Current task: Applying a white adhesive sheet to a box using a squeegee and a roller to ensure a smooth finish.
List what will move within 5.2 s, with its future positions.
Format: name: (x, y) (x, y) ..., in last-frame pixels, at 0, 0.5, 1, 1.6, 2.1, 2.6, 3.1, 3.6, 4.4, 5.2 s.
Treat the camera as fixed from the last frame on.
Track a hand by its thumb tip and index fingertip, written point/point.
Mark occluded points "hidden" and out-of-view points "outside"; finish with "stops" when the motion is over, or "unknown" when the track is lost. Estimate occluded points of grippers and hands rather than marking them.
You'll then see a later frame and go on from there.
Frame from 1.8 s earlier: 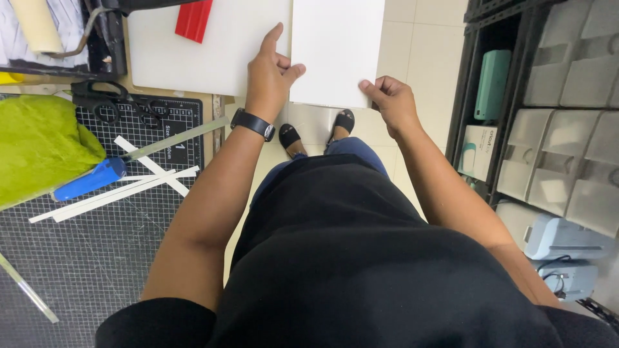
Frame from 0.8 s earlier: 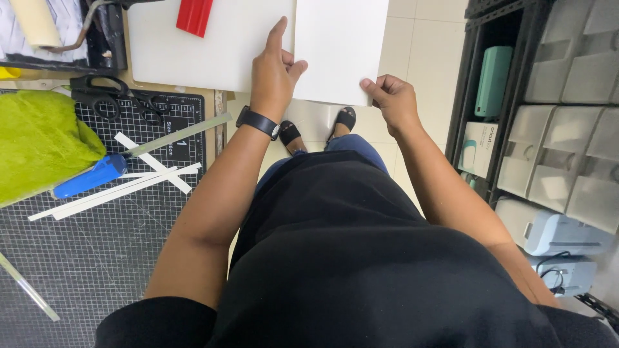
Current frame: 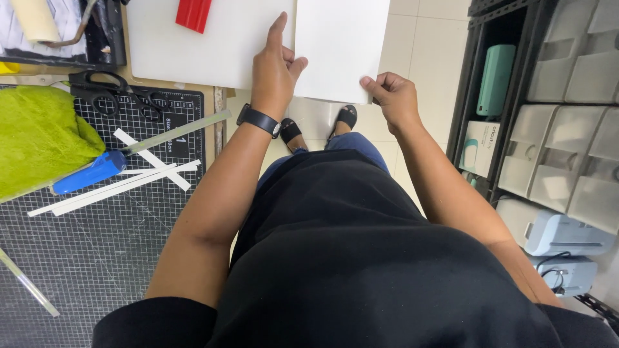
red squeegee: (193, 14) (193, 14) (193, 14) (193, 14) (193, 14) (193, 14) (193, 14) (193, 14) (193, 14) outside
box covered with white adhesive sheet: (339, 43) (340, 43) (340, 43) (340, 44) (340, 43) (340, 43) (340, 29) (341, 3) (337, 0) (351, 28)
left hand: (302, 59)/(281, 15) (302, 59)/(280, 14) (303, 59)/(280, 13) (303, 59)/(280, 13) (303, 60)/(280, 13) (288, 62)/(308, 17) (366, 62)/(358, 16) (366, 63)/(356, 14) (374, 63)/(357, 12) (358, 91)/(311, 102)
right hand: (364, 79)/(377, 93) (364, 78)/(375, 92) (363, 78)/(377, 92) (363, 79)/(376, 92) (363, 79)/(376, 92) (362, 79)/(376, 92) (367, 69)/(375, 81) outside outside unknown

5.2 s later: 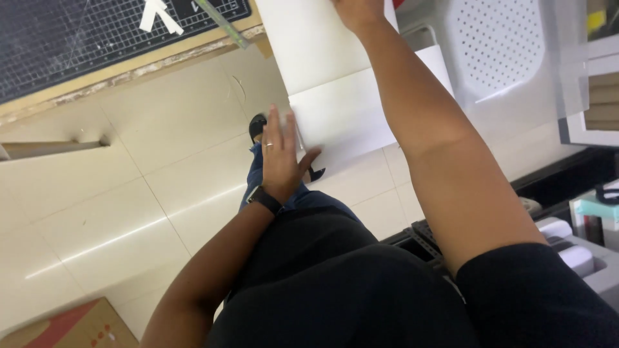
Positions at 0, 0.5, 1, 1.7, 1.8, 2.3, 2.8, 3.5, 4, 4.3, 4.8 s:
red squeegee: (381, 49) (415, 89) (376, 83) (311, 98) (368, 83) (421, 64) (333, 89) (395, 99) (318, 138) (445, 94) (372, 92)
box covered with white adhesive sheet: (363, 114) (370, 104) (362, 108) (368, 98) (367, 106) (366, 100) (375, 103) (370, 103) (372, 107) (371, 103) (370, 102)
left hand: (320, 146)/(292, 109) (310, 134)/(292, 116) (291, 136)/(293, 118) (293, 140)/(294, 116) (294, 137)/(294, 116) (294, 136)/(293, 114) (295, 132)/(296, 114) (289, 128)/(294, 116) (302, 134)/(294, 114) (306, 134)/(291, 113) (285, 117)/(291, 115)

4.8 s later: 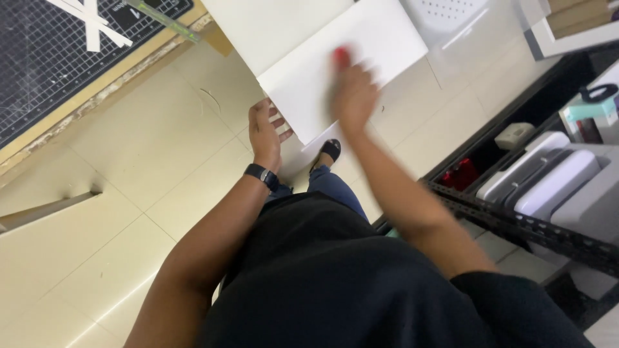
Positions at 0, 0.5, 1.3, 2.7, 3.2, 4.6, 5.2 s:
red squeegee: (341, 57) (298, 121) (296, 133) (331, 44) (284, 97) (424, 41) (389, 60)
left hand: (264, 102)/(270, 100) (252, 108)/(272, 100) (255, 108)/(271, 98) (259, 109)/(267, 100) (266, 107)/(271, 100) (345, 109)/(337, 83) (334, 113)/(332, 79)
right hand: (354, 81)/(359, 59) (321, 111)/(297, 112) (303, 120)/(294, 119) (342, 67)/(347, 45) (316, 106)/(303, 73) (424, 50)/(444, 26) (390, 80)/(388, 60)

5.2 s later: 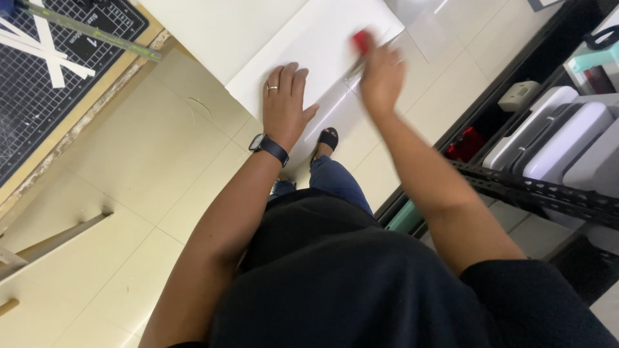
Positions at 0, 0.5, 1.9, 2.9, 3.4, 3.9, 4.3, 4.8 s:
red squeegee: (362, 42) (378, 29) (368, 75) (369, 53) (349, 51) (335, 47) (326, 49) (285, 28)
box covered with white adhesive sheet: (315, 60) (315, 54) (309, 63) (283, 83) (281, 85) stops
left hand: (314, 107)/(304, 73) (304, 117)/(284, 71) (311, 108)/(309, 74) (349, 56)/(338, 12) (322, 107)/(301, 68) (322, 108)/(301, 68) (322, 108)/(301, 66) (308, 109)/(299, 78)
right hand: (367, 62)/(362, 42) (372, 53)/(375, 37) (369, 86)/(375, 56) (380, 53)/(369, 48) (362, 31)/(343, 35) (364, 25)/(332, 42) (349, 28)/(321, 46) (310, 16)/(288, 21)

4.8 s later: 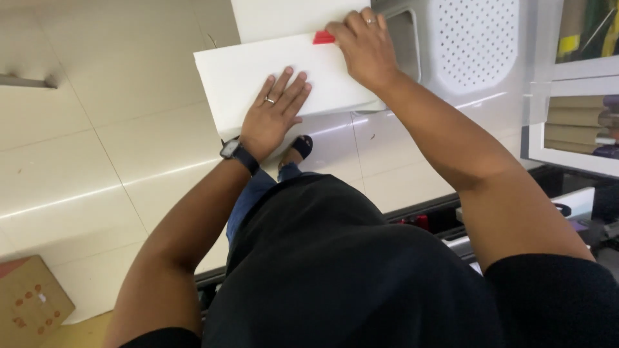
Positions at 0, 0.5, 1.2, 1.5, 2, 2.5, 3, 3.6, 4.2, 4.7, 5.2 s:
red squeegee: (324, 38) (310, 73) (363, 53) (358, 95) (356, 39) (294, 46) (329, 95) (291, 55) (264, 79) (245, 70) (254, 57)
box covered with white adhesive sheet: (287, 80) (289, 84) (290, 83) (289, 82) (292, 83) (287, 81) (313, 79) (324, 75) (325, 76) stops
left hand: (302, 117)/(309, 87) (299, 116)/(308, 89) (323, 117)/(331, 85) (320, 117)/(328, 84) (320, 117)/(328, 85) (319, 117)/(326, 82) (293, 123)/(229, 68) (304, 122)/(265, 75) (301, 122)/(233, 78) (301, 123)/(229, 78) (302, 123)/(244, 80)
right hand: (350, 43)/(330, 33) (338, 61)/(308, 59) (382, 58)/(366, 50) (377, 85)/(355, 85) (369, 40)/(362, 30) (312, 49)/(301, 37) (342, 90)/(331, 80) (316, 56)/(295, 53) (289, 71)/(269, 65) (272, 69)/(254, 65) (274, 56)/(260, 48)

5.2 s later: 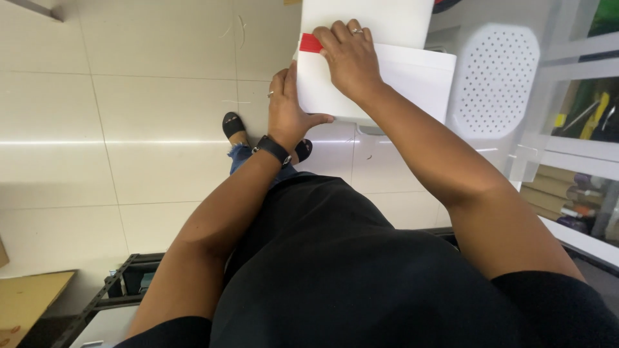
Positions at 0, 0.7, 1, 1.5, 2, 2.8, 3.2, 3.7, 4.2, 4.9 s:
red squeegee: (310, 43) (368, 52) (382, 50) (344, 47) (320, 42) (416, 67) (416, 71) (360, 72) (317, 100) (458, 126)
left hand: (334, 120)/(292, 63) (332, 114)/(343, 96) (332, 114)/(343, 96) (331, 114)/(342, 95) (331, 115)/(342, 94) (304, 101)/(283, 49) (289, 78)/(291, 58) (288, 60)/(294, 57) (298, 71)/(294, 59) (313, 90)/(291, 40)
right hand: (330, 48)/(320, 36) (383, 60)/(379, 50) (396, 56)/(393, 44) (359, 51)/(353, 40) (342, 49)/(330, 35) (399, 83)/(422, 59) (398, 84)/(419, 71) (364, 95)/(371, 88) (334, 103)/(338, 100) (451, 138)/(472, 126)

